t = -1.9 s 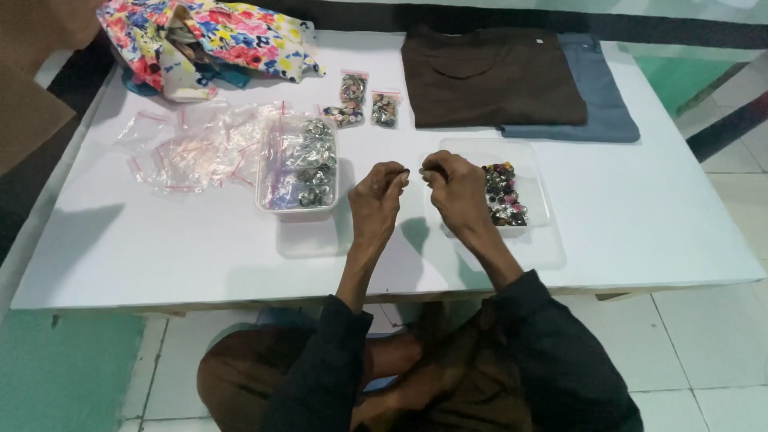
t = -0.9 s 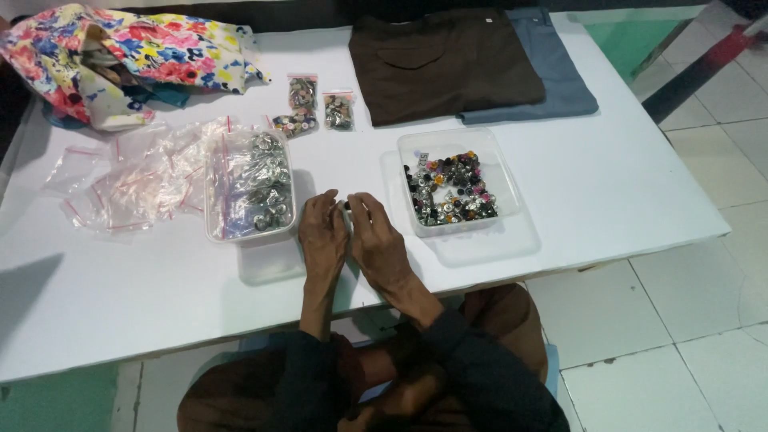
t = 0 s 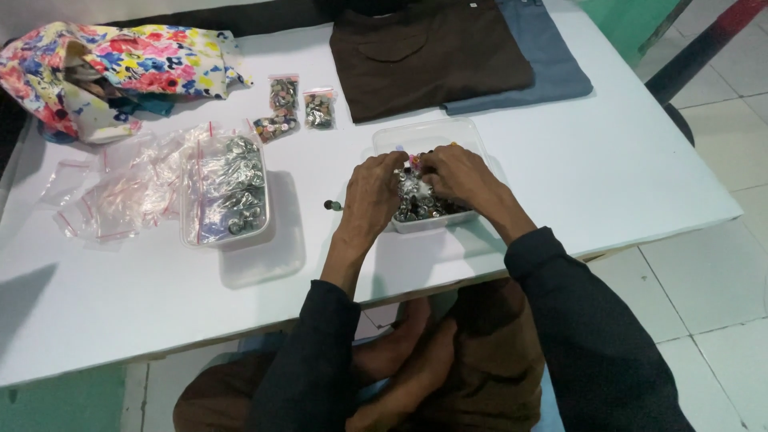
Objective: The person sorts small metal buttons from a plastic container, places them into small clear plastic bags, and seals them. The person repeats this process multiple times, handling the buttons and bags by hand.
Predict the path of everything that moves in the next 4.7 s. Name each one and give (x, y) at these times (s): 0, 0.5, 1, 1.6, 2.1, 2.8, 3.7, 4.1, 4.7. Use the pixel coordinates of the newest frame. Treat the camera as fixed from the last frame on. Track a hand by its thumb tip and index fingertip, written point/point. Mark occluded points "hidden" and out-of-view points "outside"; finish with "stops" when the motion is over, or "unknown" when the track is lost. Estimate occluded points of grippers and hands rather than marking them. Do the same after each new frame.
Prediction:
left hand: (392, 177)/(406, 160) (399, 177)/(408, 158) (402, 178)/(411, 169) (404, 172)/(403, 166) (402, 171)/(404, 168) (408, 177)/(409, 171) (404, 168)/(406, 165) stops
right hand: (428, 178)/(424, 173) (420, 176)/(414, 173) (414, 176)/(407, 172) (433, 184)/(417, 186) (422, 183)/(415, 177) (418, 173)/(411, 170) (429, 156)/(422, 141) (418, 170)/(413, 168) (419, 161)/(412, 163)

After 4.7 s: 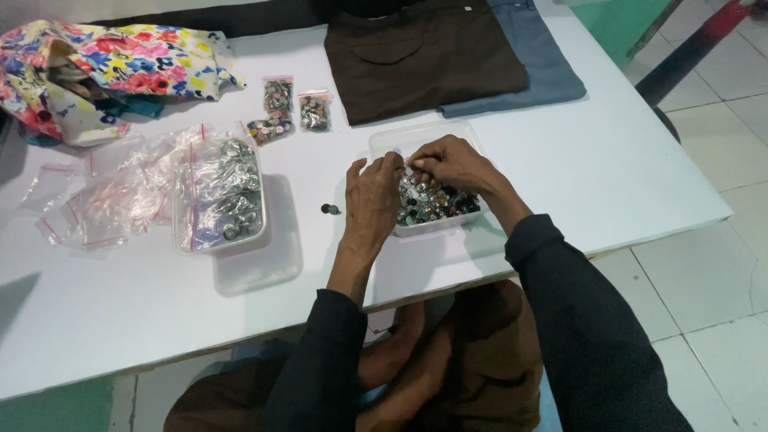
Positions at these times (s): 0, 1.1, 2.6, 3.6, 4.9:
dark round metal button: hidden hidden (400, 151) (336, 216) (326, 204)
left hand: (399, 170)/(400, 168) (396, 172)/(397, 170) (356, 183)/(355, 180) (308, 219)/(301, 205) (310, 202)/(311, 203)
right hand: (416, 165)/(408, 166) (414, 186)/(410, 179) (400, 151)/(390, 143) (331, 216)/(328, 201) (327, 214)/(322, 196)

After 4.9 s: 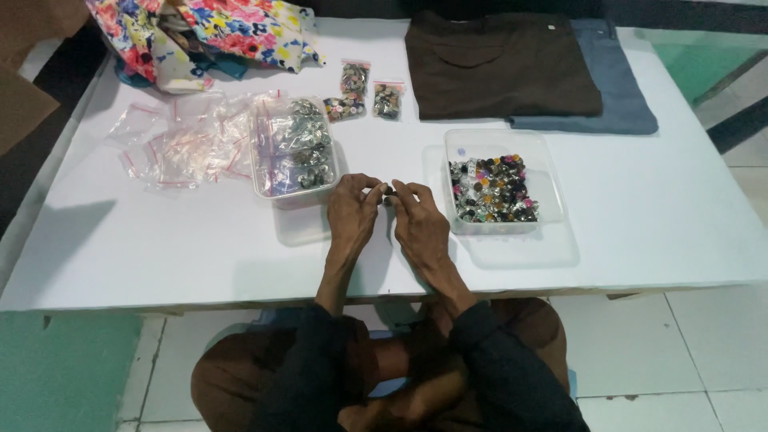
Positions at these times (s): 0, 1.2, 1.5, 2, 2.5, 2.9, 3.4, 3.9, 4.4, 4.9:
shiny metal button: hidden hidden hidden hidden hidden hidden hidden (484, 181) (394, 227) (389, 211)
shiny metal button: hidden hidden hidden hidden hidden hidden hidden hidden (386, 232) (378, 212)
clear plastic container of mixed buttons: (499, 185) (504, 190) (509, 197) (504, 193) stops
left hand: (382, 185)/(381, 186) (463, 186)/(482, 180) (465, 191)/(486, 186) (467, 187)/(486, 172) (480, 194)/(486, 181) (468, 192)/(476, 196) (463, 195)/(473, 192) (475, 193)/(477, 187) (380, 236)/(381, 231) (378, 216)/(372, 205)
right hand: (396, 199)/(394, 181) (500, 201)/(493, 195) (512, 197)/(497, 195) (473, 199)/(468, 194) (494, 188)/(486, 195) (486, 203)/(475, 200) (489, 198)/(484, 194) (488, 180)/(486, 173) (398, 229)/(400, 225) (392, 212)/(395, 205)

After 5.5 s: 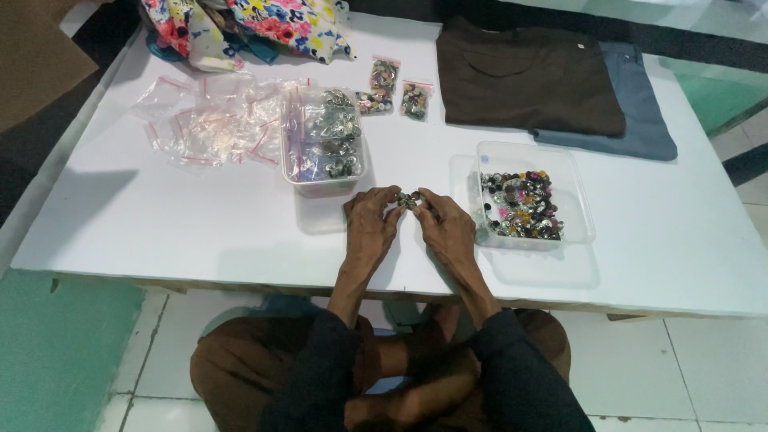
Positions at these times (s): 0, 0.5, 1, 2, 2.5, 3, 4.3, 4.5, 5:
left hand: (403, 207)/(398, 190) (405, 207)/(401, 190) (411, 213)/(400, 190) (502, 199)/(522, 187) (504, 202)/(525, 187) (488, 203)/(508, 198) (509, 194)/(512, 187) (508, 191)/(509, 189) (515, 189)/(523, 181)
right hand: (417, 209)/(420, 191) (419, 208)/(421, 194) (427, 209)/(432, 191) (544, 206)/(534, 198) (542, 199)/(535, 183) (532, 202)/(520, 200) (531, 195)/(526, 186) (529, 220)/(525, 211) (536, 210)/(528, 201)

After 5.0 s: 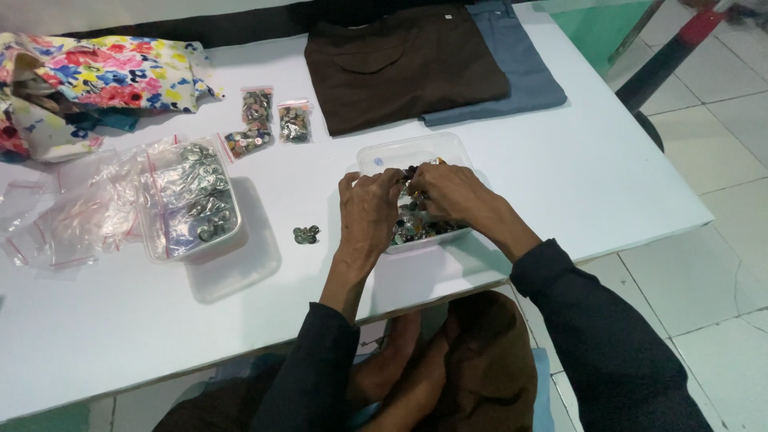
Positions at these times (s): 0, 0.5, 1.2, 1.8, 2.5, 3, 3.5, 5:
left hand: (398, 187)/(403, 177) (392, 186)/(396, 171) (392, 187)/(397, 179) (393, 184)/(398, 177) (389, 182)/(394, 176) (390, 183)/(394, 178) (392, 182)/(399, 175) (292, 253)/(288, 240)
right hand: (427, 201)/(420, 193) (409, 192)/(403, 182) (411, 180)/(409, 187) (411, 192)/(400, 182) (417, 195)/(405, 191) (416, 196)/(411, 196) (407, 170)/(401, 165) (309, 251)/(311, 243)

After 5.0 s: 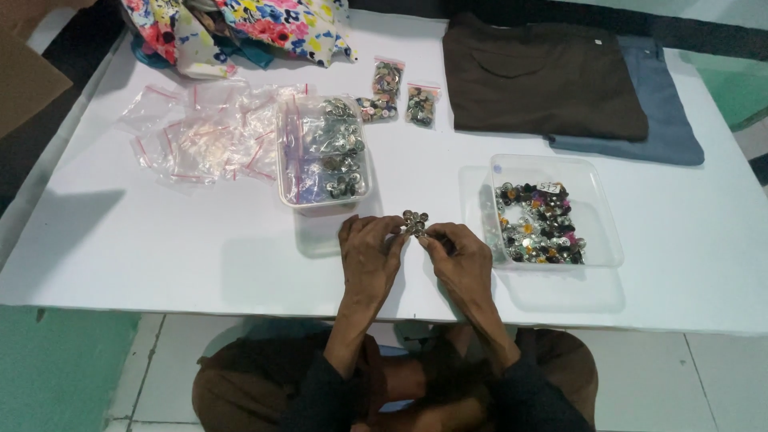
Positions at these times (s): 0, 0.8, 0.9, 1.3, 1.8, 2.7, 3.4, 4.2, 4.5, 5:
left hand: (404, 235)/(404, 222) (409, 241)/(403, 227) (412, 241)/(407, 227) (523, 230)/(546, 216) (511, 213)/(516, 218) (546, 223)/(552, 202) (534, 216)/(545, 205) (538, 220)/(543, 217) stops
right hand: (424, 239)/(427, 231) (426, 242)/(433, 234) (430, 242)/(436, 234) (557, 212)/(552, 208) (540, 222)/(530, 216) (555, 204)/(544, 209) (560, 202)/(545, 212) (568, 220)/(560, 218) (589, 199)/(571, 194) (577, 215)/(562, 215)

